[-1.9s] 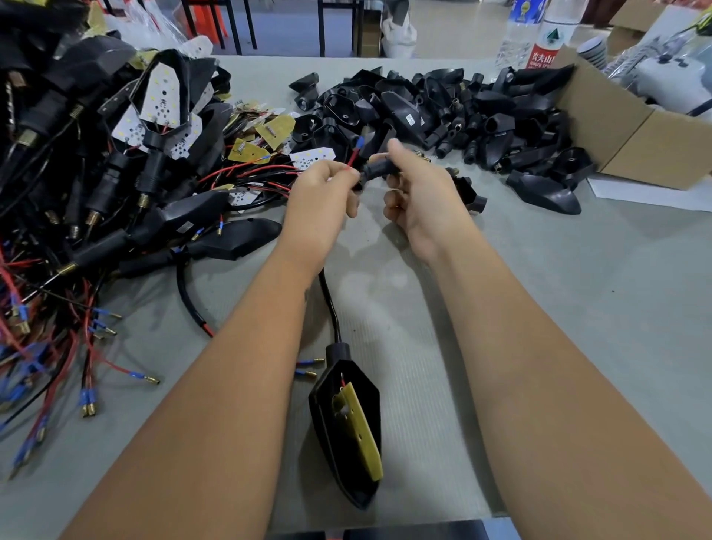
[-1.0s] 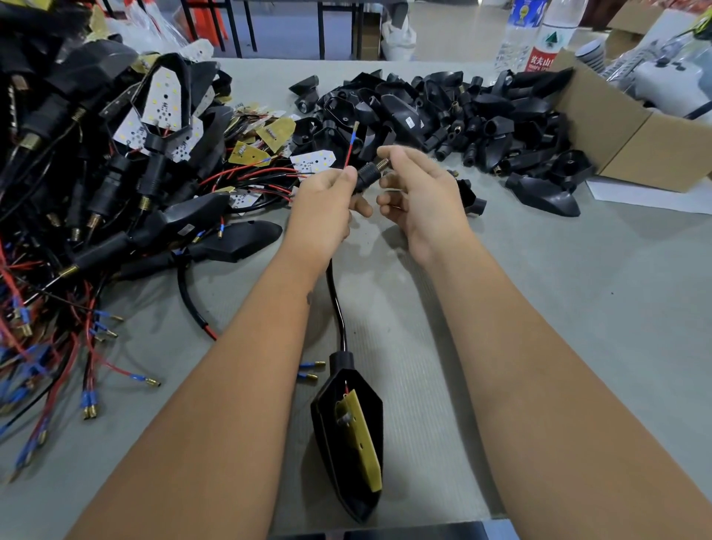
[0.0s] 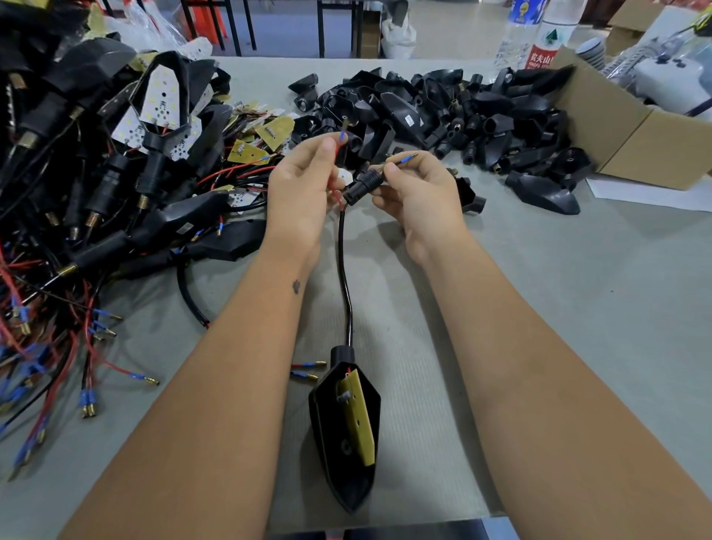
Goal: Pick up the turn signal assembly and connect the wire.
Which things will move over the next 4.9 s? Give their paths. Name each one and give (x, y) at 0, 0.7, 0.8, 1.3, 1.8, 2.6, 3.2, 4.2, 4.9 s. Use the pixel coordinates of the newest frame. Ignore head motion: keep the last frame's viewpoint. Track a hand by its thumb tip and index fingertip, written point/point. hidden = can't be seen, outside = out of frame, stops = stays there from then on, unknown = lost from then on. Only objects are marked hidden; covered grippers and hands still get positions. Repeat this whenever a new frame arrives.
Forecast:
black turn signal with circuit board and cable: (345, 432) (349, 401) stops
black rubber mounting stem: (364, 185) (387, 167) (387, 168) (378, 164) (364, 177) (382, 163) (386, 166) (382, 165) (381, 170)
left hand: (326, 142)/(346, 139) (342, 159)/(343, 185) (338, 159)/(341, 186) (331, 160)/(330, 195) (331, 159)/(328, 190) (347, 167)/(346, 163) (358, 176)/(354, 170) (351, 176)/(361, 179) (344, 171)/(352, 168)
right hand: (387, 171)/(389, 166) (408, 171)/(411, 166) (407, 171)/(409, 165) (401, 162)/(407, 160) (378, 164)/(392, 159) (395, 161)/(413, 163) (400, 161)/(420, 166) (395, 163)/(416, 158) (395, 168)/(413, 163)

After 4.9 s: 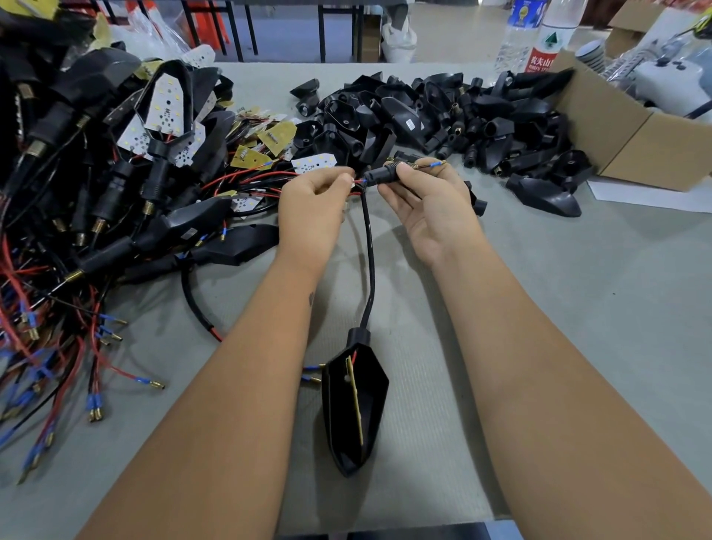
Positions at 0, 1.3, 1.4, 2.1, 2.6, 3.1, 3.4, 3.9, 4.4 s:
black turn signal with circuit board and cable: (354, 403) (356, 411) (356, 414) (356, 416) (356, 418) (357, 421) (358, 426) (356, 426) (344, 394)
black rubber mounting stem: (382, 175) (380, 176) (384, 175) (388, 173) (389, 175) (390, 176) (387, 174) (402, 169) (395, 175)
left hand: (345, 176)/(353, 173) (352, 181)/(362, 183) (352, 184)/(359, 182) (362, 188)/(371, 189) (357, 180)/(360, 185) (365, 184)/(372, 190) (356, 183)/(366, 193) (372, 188)/(378, 199) (367, 182)/(381, 189)
right hand: (395, 173)/(413, 168) (393, 171)/(398, 165) (396, 168)/(400, 165) (399, 166)/(403, 163) (399, 164)/(408, 171) (401, 164)/(408, 171) (396, 161)/(391, 171) (411, 153)/(409, 170) (405, 158)/(398, 167)

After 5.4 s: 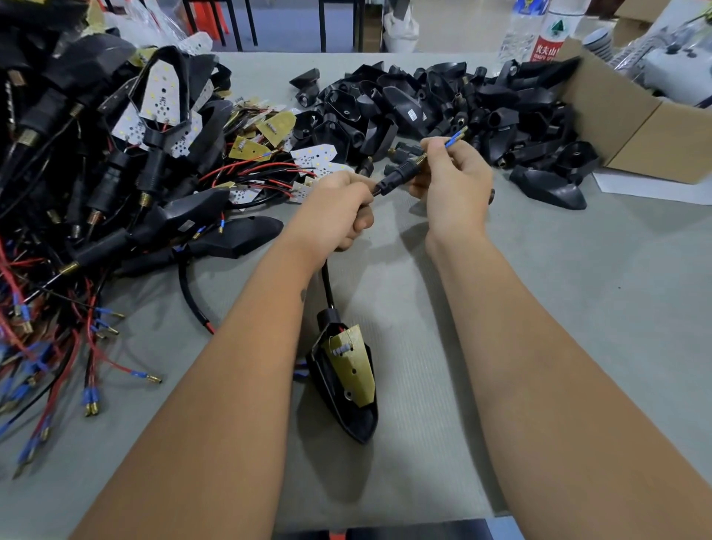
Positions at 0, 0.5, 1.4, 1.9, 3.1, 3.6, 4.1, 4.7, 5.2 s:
black turn signal with circuit board and cable: (345, 376) (344, 378) (315, 276) (332, 261) (359, 198) (356, 185) (348, 170) (350, 168) (355, 173)
black rubber mounting stem: (399, 176) (372, 179) (364, 194) (372, 201) (424, 166) (419, 155) stops
left hand: (361, 198)/(377, 190) (364, 162)/(373, 189) (358, 184)/(365, 218) (365, 196)/(374, 228) (378, 223)/(362, 201) (346, 166)/(345, 197) (335, 151)/(311, 162) (335, 150)/(337, 155) (334, 156)/(340, 183)
right hand: (432, 146)/(419, 155) (395, 141)/(366, 158) (419, 146)/(423, 155) (418, 148)/(400, 162) (394, 168)/(425, 137) (388, 166)/(423, 123) (385, 158)/(410, 124) (376, 163)/(410, 130) (378, 170)/(412, 132)

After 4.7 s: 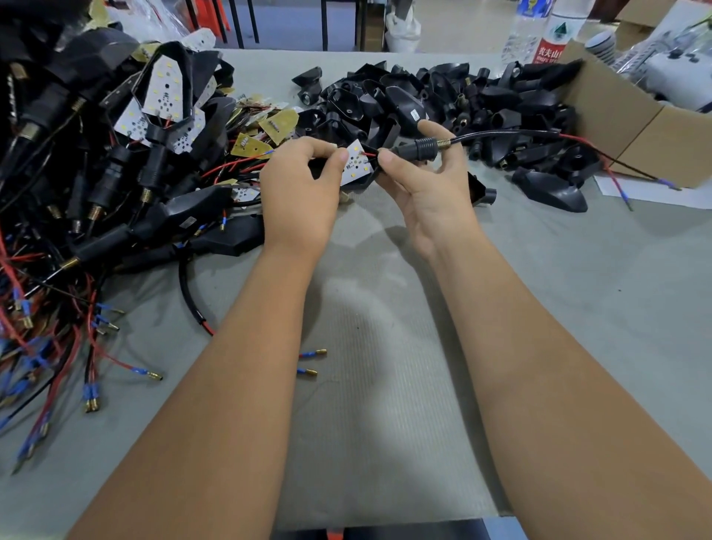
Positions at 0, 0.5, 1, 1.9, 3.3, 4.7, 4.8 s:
black turn signal with circuit board and cable: (354, 166) (358, 172) (356, 174) (345, 166) outside hidden hidden
left hand: (339, 148)/(341, 154) (338, 154)/(343, 182) (344, 151)/(337, 173) (316, 132)/(338, 159) outside (298, 185)/(316, 174) (308, 183)/(321, 179)
right hand: (380, 162)/(414, 129) (381, 169)/(416, 131) (383, 165)/(415, 129) (373, 165)/(413, 137) (33, 107)/outside (343, 199)/(333, 195) (337, 197)/(329, 199)

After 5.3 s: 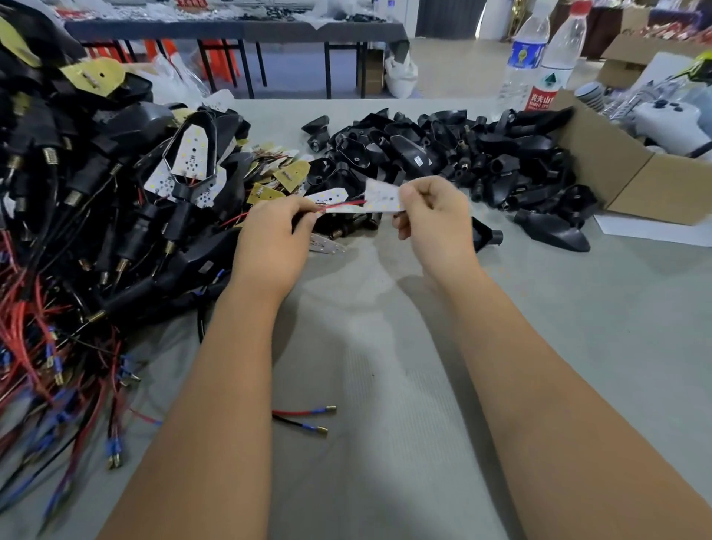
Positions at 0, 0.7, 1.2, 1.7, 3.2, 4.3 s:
LED board with black cable and red wire: (378, 197) (400, 188) (443, 184) (477, 174) (514, 217) (537, 217)
left hand: (306, 210)/(314, 202) (341, 204)/(335, 165) (331, 207)/(335, 219) (372, 210)/(370, 227) (384, 230)/(390, 240) (350, 240)/(355, 220)
right hand: (411, 189)/(404, 195) (349, 197)/(341, 190) (470, 175)/(456, 171) (507, 158)/(490, 165) (419, 201)/(414, 205) (453, 197)/(438, 216)

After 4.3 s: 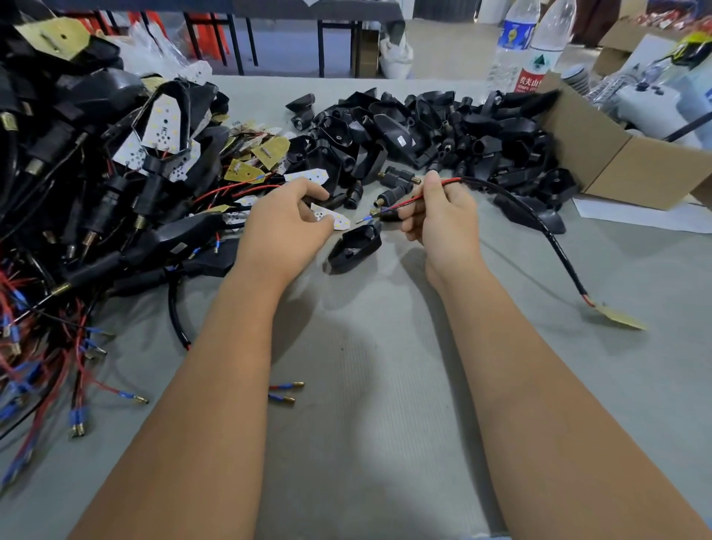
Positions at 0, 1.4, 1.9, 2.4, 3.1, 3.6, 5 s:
LED board with black cable and red wire: (512, 197) (497, 206) (504, 190) (504, 189) (495, 201) (484, 205) (402, 188)
black turn signal housing shell: (354, 248) (354, 248) (372, 242) (359, 211) (368, 193) (379, 189) (338, 186)
left hand: (327, 219)/(332, 198) (350, 198)/(358, 199) (334, 234)/(360, 209) (352, 218)/(352, 205) (353, 212)/(347, 182) (354, 188)/(354, 175) (282, 173)/(312, 184)
right hand: (430, 176)/(415, 196) (406, 180)/(403, 179) (403, 181)/(399, 185) (406, 172)/(403, 174) (387, 189)/(384, 191) (375, 191)/(370, 194) (421, 176)/(415, 185)

